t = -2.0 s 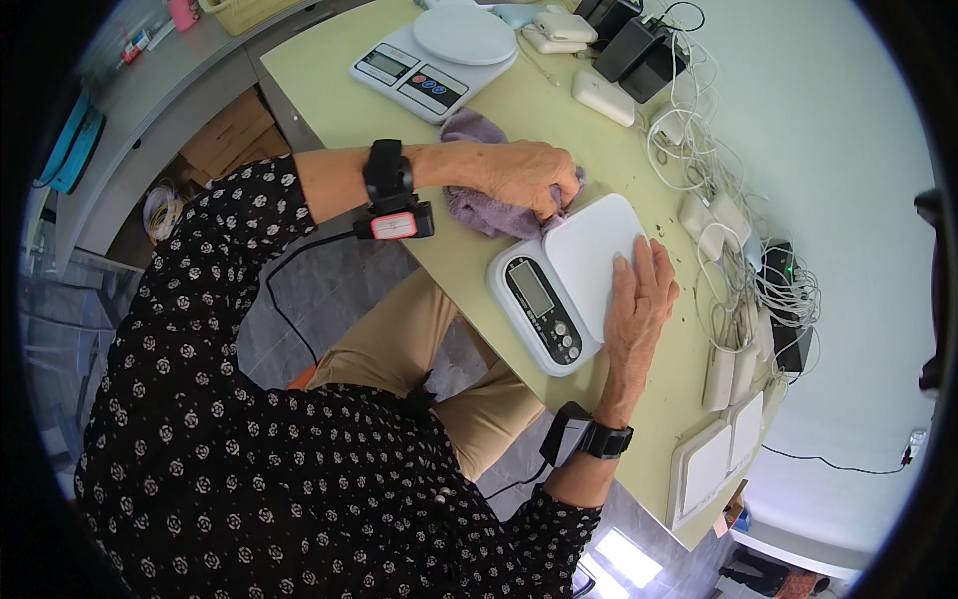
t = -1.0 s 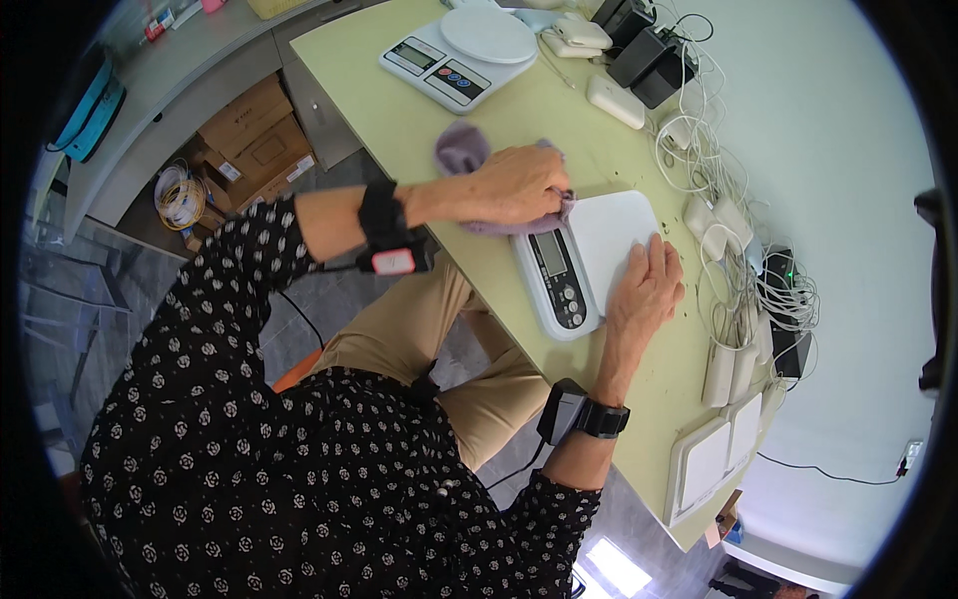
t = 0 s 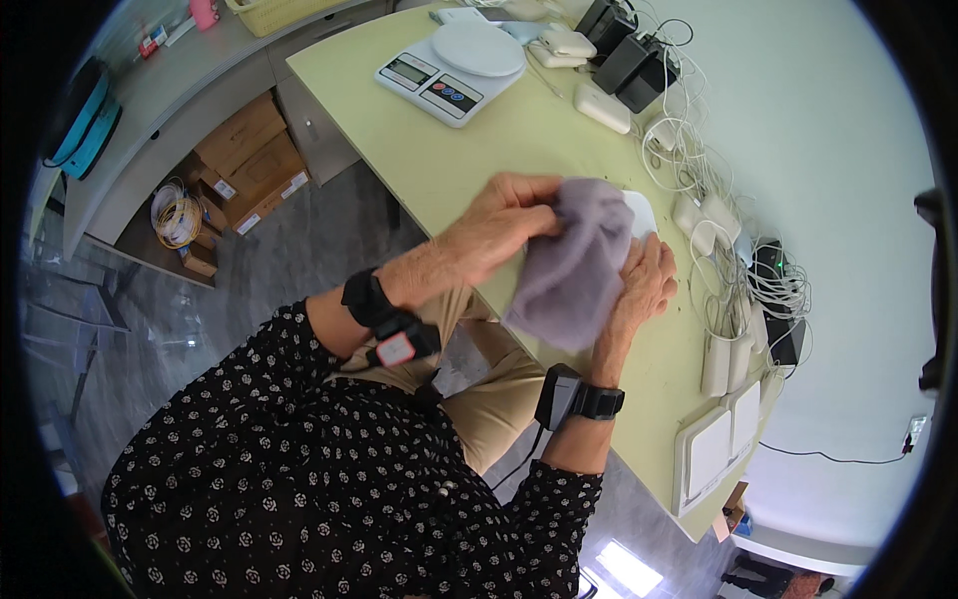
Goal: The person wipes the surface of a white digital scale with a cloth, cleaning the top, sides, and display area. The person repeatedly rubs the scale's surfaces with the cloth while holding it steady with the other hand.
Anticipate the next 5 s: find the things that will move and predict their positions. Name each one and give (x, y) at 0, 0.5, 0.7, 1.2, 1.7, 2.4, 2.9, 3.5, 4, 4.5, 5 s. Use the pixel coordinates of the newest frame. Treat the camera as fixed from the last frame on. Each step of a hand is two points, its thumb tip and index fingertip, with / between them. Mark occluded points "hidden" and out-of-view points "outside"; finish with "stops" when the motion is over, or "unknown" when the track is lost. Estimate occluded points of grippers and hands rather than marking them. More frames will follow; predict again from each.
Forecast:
purple cloth: (573, 262) (544, 231) (548, 245) (544, 228) (570, 302) (547, 225) (543, 229) (553, 250) (566, 309) (517, 240) (560, 200)
white digital scale with square platform: (606, 244) (590, 249) (591, 250) (588, 249) (581, 245) (586, 249) (586, 249) (581, 248) (583, 251) (581, 271) (578, 271)
left hand: (546, 228)/(573, 200) (547, 268)/(551, 227) (544, 290)/(547, 252) (547, 262)/(550, 223) (558, 356)/(568, 343) (552, 302)/(554, 267) (550, 262)/(554, 234) (553, 340)/(572, 279) (548, 352)/(569, 340) (514, 252)/(541, 232) (571, 197)/(611, 189)

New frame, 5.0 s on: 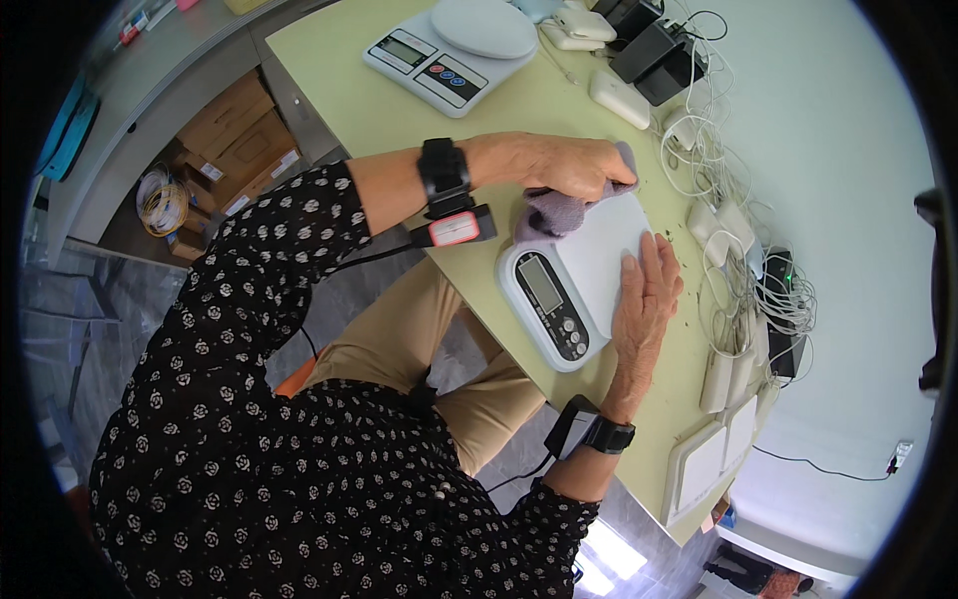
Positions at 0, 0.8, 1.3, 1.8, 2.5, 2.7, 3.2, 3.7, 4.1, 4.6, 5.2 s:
purple cloth: (569, 201) (497, 268) (556, 212) (539, 223) (524, 240) (551, 208) (508, 233) (511, 248) (499, 213) (502, 228) (488, 178)
white digital scale with square platform: (584, 279) (584, 278) (580, 281) (582, 276) (581, 276) (577, 269) (589, 248) (583, 232) (588, 227) (579, 213) (575, 208)
left hand: (582, 200)/(626, 191) (470, 289)/(540, 247) (573, 236)/(608, 196) (562, 280)/(591, 201) (524, 261)/(570, 203) (574, 230)/(610, 187) (532, 255)/(538, 184) (524, 271)/(519, 202) (516, 224)/(519, 153) (519, 251)/(517, 189) (485, 154)/(489, 110)
right hand: (626, 261)/(642, 236) (627, 258)/(643, 237) (621, 258)/(638, 236) (625, 255)/(642, 234) (622, 256)/(639, 235) (622, 253)/(642, 234) (630, 244)/(647, 239) (617, 243)/(641, 233) (589, 294)/(645, 262) (550, 282)/(604, 267) (600, 225)/(650, 216)

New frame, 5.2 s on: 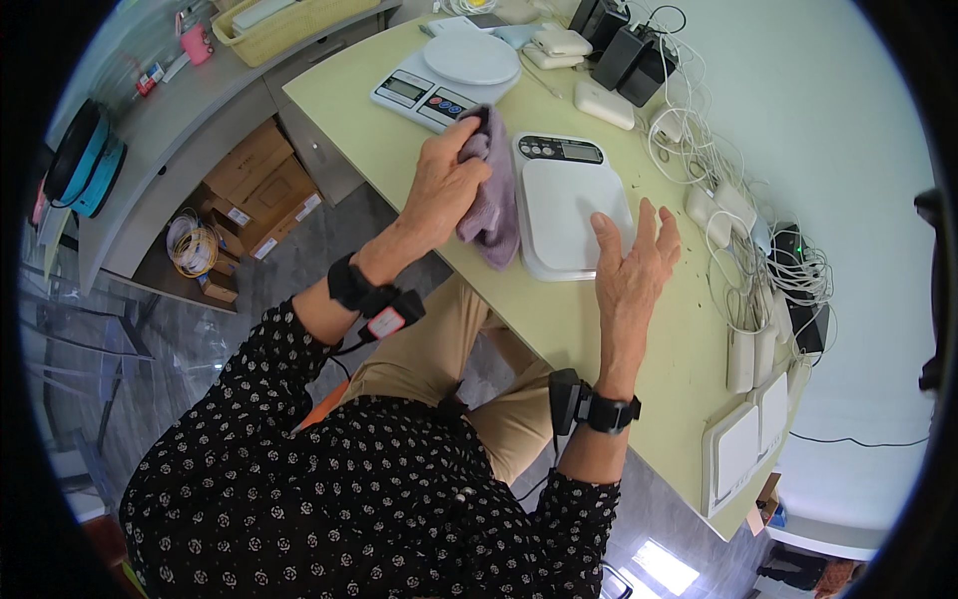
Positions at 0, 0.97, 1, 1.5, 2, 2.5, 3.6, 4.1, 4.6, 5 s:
purple cloth: (491, 190) (504, 265) (503, 270) (504, 229) (498, 202) (494, 269) (492, 231) (498, 205) (490, 233) (504, 271)
left hand: (485, 168)/(484, 131) (535, 295)/(532, 223) (534, 307)/(534, 234) (512, 240)/(520, 175) (508, 205)/(523, 140) (504, 278)/(518, 188) (496, 210)/(508, 155) (500, 227)/(524, 176) (488, 273)/(519, 229) (495, 332)/(530, 295)
right hand: (596, 218)/(643, 203) (578, 217)/(613, 203) (579, 218)/(613, 203) (578, 230)/(612, 207) stops

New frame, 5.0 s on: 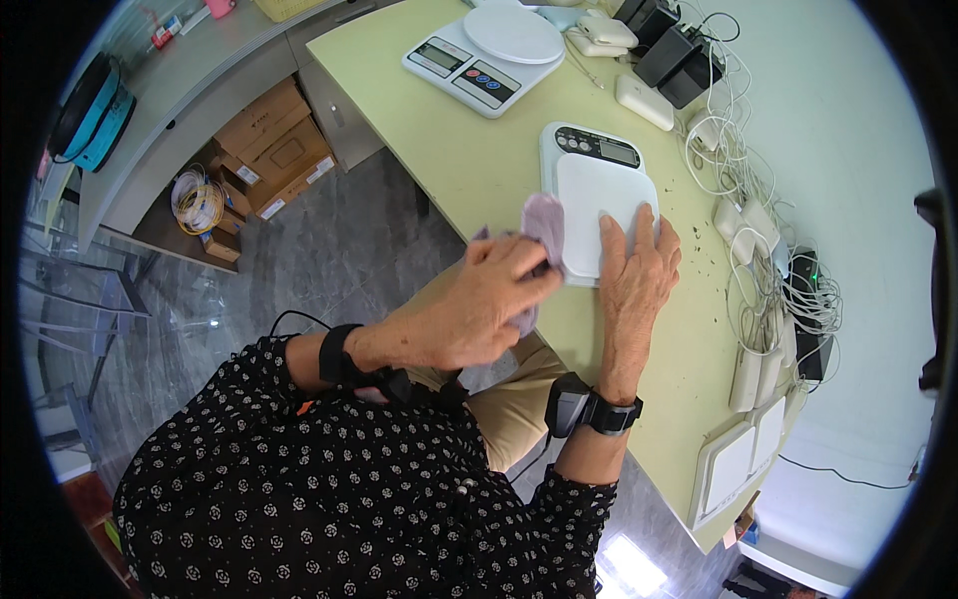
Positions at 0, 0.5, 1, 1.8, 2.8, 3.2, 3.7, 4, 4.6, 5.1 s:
purple cloth: (528, 262) (560, 301) (546, 192) (580, 195) (583, 149) (562, 189) (554, 267) (566, 298) (680, 332) (610, 288)
left hand: (512, 325)/(553, 291) (534, 297)/(601, 236) (516, 210)/(553, 164) (588, 227)/(604, 186) (585, 166)/(571, 131) (571, 241)/(557, 172) (551, 336)/(568, 264) (566, 360)/(597, 301) (657, 407)/(704, 348) (601, 211)/(612, 189)
right hand: (603, 225)/(643, 210) (606, 230)/(639, 211) (606, 225)/(642, 212) (614, 230)/(639, 208) (611, 221)/(641, 207) (614, 226)/(641, 206) (623, 231)/(641, 207) (617, 235)/(635, 207) (708, 365)/(705, 314) (590, 288)/(653, 247)

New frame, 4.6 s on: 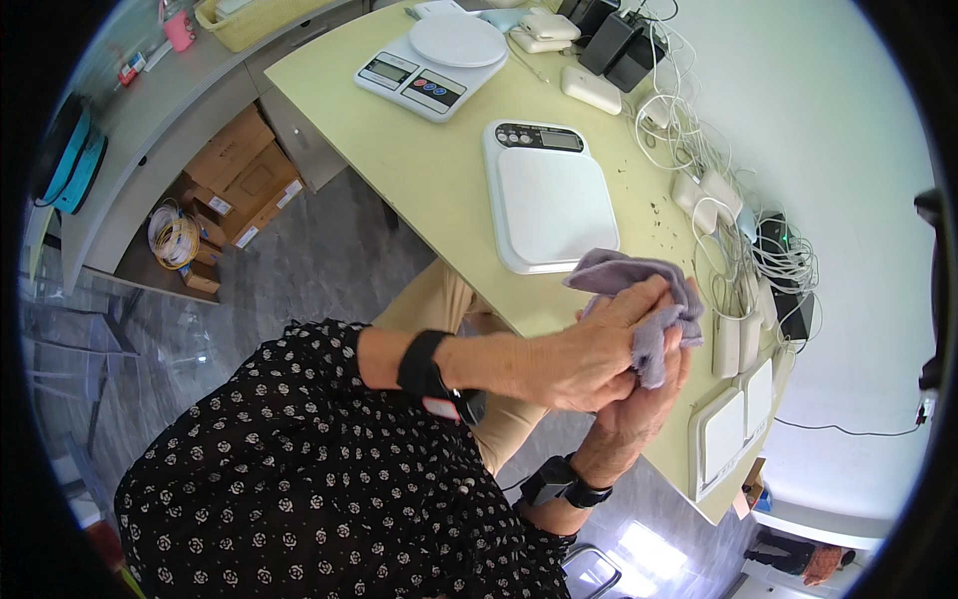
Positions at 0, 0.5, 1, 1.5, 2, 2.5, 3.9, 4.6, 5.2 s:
purple cloth: (644, 302) (568, 268) (551, 245) (633, 268) (577, 227) (625, 244) (578, 182) (576, 163) (567, 158)
left hand: (631, 378)/(669, 314) (555, 198)/(565, 176) (545, 205)/(566, 181) (552, 200)/(567, 180) (538, 184)/(567, 163) (508, 162)/(522, 130) (530, 234)/(543, 180) (530, 239)/(524, 124) (531, 240)/(522, 119)
right hand: (676, 330)/(669, 283) (549, 271)/(603, 223) (543, 283)/(553, 218) (637, 291)/(653, 237) (577, 230)/(600, 210) (618, 238)/(641, 221) (575, 184)/(597, 161) (567, 160)/(598, 162) (565, 159)/(591, 158)

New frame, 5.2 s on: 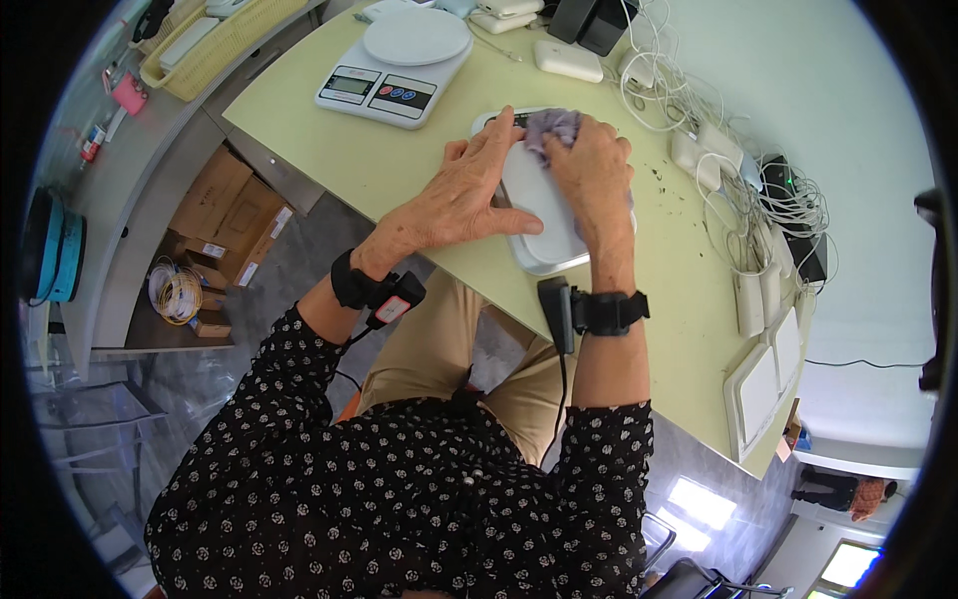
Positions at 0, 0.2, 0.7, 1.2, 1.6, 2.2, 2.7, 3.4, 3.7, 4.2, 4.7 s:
purple cloth: (555, 138) (596, 145) (587, 142) (584, 141) (570, 138) (592, 147) (539, 182) (704, 267) (581, 158) (550, 248) (671, 243)
left hand: (534, 234)/(500, 107) (534, 234)/(502, 106) (534, 235)/(501, 106) (534, 235)/(501, 107) (534, 235)/(503, 108) (506, 224)/(498, 99) (498, 213)/(501, 104) (519, 234)/(515, 116) (522, 236)/(507, 111) (511, 230)/(539, 140) (510, 234)/(548, 166)
right hand: (553, 139)/(580, 133) (574, 132)/(600, 129) (557, 132)/(581, 124) (562, 130)/(582, 127) (558, 136)/(578, 124) (576, 132)/(593, 118) (503, 226)/(505, 170) (687, 259)/(719, 223) (583, 175)/(590, 131) (561, 285)/(547, 240) (649, 274)/(661, 222)

